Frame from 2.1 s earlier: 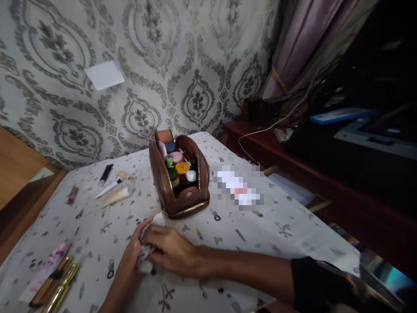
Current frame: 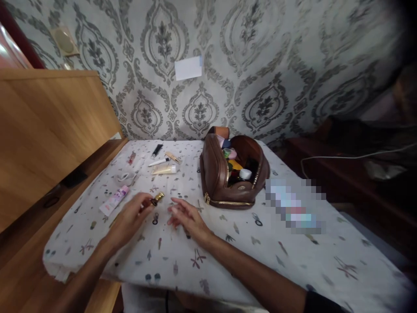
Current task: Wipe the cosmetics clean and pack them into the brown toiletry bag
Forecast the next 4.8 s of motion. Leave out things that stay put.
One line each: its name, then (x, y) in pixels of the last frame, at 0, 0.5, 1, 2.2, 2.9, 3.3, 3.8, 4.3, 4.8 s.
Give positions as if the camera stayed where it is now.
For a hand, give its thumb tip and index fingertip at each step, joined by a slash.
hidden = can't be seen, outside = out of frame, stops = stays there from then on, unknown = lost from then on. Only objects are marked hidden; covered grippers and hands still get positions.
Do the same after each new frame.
white wipe: (126, 177) (136, 179) hidden (182, 189) (181, 192) (179, 192) (178, 190) (174, 187) (174, 183)
foundation bottle with gold cap and black band: (156, 200) (169, 208) (172, 207) (189, 197) (190, 196) (191, 195) (190, 195) (189, 200) (188, 196)
left hand: (152, 205)/(152, 201) (133, 181)/(133, 180) unknown
right hand: (172, 209)/(169, 201) (175, 204)/(176, 201) (178, 205)/(179, 202) (184, 196)/(185, 194) (186, 193)/(186, 193) (187, 193)/(187, 192) (189, 190)/(187, 190) (189, 191)/(187, 196) (186, 192)/(187, 194)

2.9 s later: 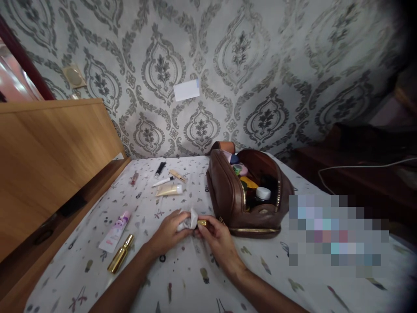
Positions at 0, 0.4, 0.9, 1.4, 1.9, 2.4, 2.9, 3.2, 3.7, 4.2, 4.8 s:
white wipe: (189, 221) (187, 222) (185, 219) (180, 214) (181, 210) (178, 209) (186, 208) (186, 210) (183, 212) (183, 216) (188, 221)
foundation bottle with gold cap and black band: (199, 223) (199, 223) (197, 220) (195, 222) (194, 221) (187, 221) (195, 224) (197, 224) (199, 224) (193, 221) (198, 225)
left hand: (194, 229)/(194, 224) (191, 228)/(192, 221) (191, 227)/(188, 224) (190, 229)/(187, 221) (184, 218)/(188, 208) (179, 198)/(180, 212) (197, 211)/(192, 201) (199, 215)/(191, 201) (198, 212)/(189, 210) (184, 201)/(185, 215) (193, 215)/(191, 220)
right hand: (196, 222)/(195, 220) (197, 223)/(196, 220) (198, 218)/(196, 217) (199, 219)/(197, 224) (195, 221)/(196, 222) (190, 229)/(193, 226) (196, 221)/(196, 225) (199, 218)/(196, 226) (196, 222)/(198, 219) (200, 220)/(201, 230) (206, 217)/(201, 229)

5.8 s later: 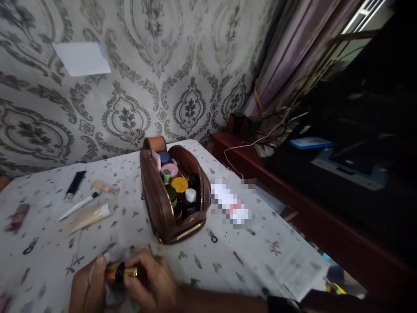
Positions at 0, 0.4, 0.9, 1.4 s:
white wipe: (108, 285) (124, 258) (123, 256) (110, 287)
left hand: (112, 268)/(110, 277) (124, 265)/(131, 245) (117, 253)/(117, 277) (118, 248)/(121, 244)
right hand: (122, 285)/(122, 270) (124, 269)/(131, 262) (118, 265)/(126, 271) (122, 272)/(122, 272)

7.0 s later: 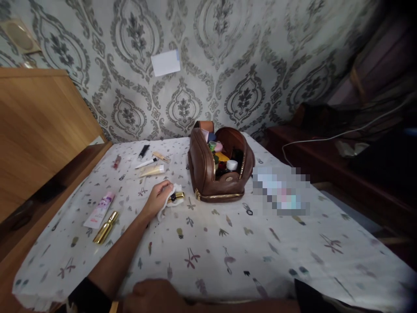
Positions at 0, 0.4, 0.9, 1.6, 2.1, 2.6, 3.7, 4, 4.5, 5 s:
white wipe: (171, 199) (164, 196) (170, 197) (164, 197) (169, 195) (169, 199) (178, 203) (196, 201) (198, 206) (196, 203)
foundation bottle with gold cap and black band: (176, 197) (170, 191) (183, 192) (173, 200) (176, 202) (177, 199) (201, 193) (259, 152) (224, 163) (216, 170)
left hand: (175, 184)/(170, 192) (167, 179)/(164, 187) (181, 198)/(179, 191) (165, 179)/(161, 194) (175, 189)/(173, 196) (171, 185)/(168, 196) (180, 190)/(181, 190) (198, 196)/(201, 193) (201, 196)/(203, 199) (202, 198)/(204, 202)
right hand: outside (167, 216)/(171, 216) (182, 193)/(181, 188) (175, 203)/(182, 203) (178, 196)/(184, 211) (174, 203)/(176, 196) (205, 188)/(211, 195) (267, 145)/(265, 145) (228, 160)/(226, 155) (220, 171)/(220, 177)

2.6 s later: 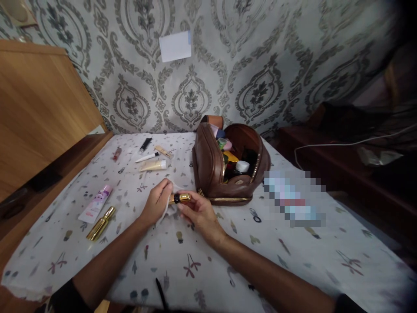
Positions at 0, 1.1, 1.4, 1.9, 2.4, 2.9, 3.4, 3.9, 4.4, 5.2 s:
white wipe: (169, 198) (179, 204) (200, 204) (201, 209) (199, 205) (199, 209) (198, 210) stops
foundation bottle with gold cap and black band: (179, 198) (208, 197) (284, 154) (236, 164) (224, 170) (227, 174) (229, 178) stops
left hand: (173, 184)/(169, 195) (183, 190)/(184, 189) (203, 198)/(205, 194) (205, 198)/(207, 200) (207, 200)/(208, 205) stops
right hand: (176, 205)/(177, 196) (214, 193)/(220, 201) (300, 147)/(293, 147) (242, 161)/(240, 156) (229, 172)/(230, 179) (239, 168)/(228, 162) (246, 190)/(240, 192) (235, 192)/(231, 191) (232, 185)/(232, 193) (247, 189)/(240, 191)

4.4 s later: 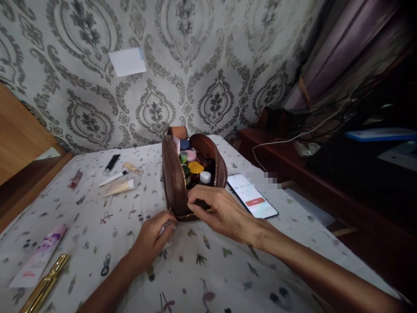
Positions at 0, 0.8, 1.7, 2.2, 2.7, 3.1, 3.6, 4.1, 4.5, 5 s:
white wipe: (166, 233) (164, 232) (128, 231) (103, 229) (119, 231) (125, 236) (133, 230) (119, 236) (130, 233) (147, 216)
shiny gold cosmetic tube: (47, 283) (47, 283) (81, 268) (104, 258) (127, 245) (129, 228) (136, 246) (126, 242) (133, 238) (136, 232)
left hand: (173, 222)/(176, 228) (172, 221)/(176, 225) (64, 265)/(68, 253) (112, 215)/(110, 225) (131, 204)/(124, 221) (132, 205)/(140, 203) (141, 215)/(141, 204) (127, 206)/(131, 202) (125, 205)/(142, 201) (154, 232)/(149, 194)
right hand: (191, 202)/(191, 212) (203, 207)/(197, 210) (132, 259)/(129, 268) (118, 259)/(121, 246) (129, 261)/(128, 247) (123, 256)/(130, 242) (134, 239)/(138, 245) (128, 256)/(130, 253) (127, 243)/(136, 250) (145, 220)/(145, 213)

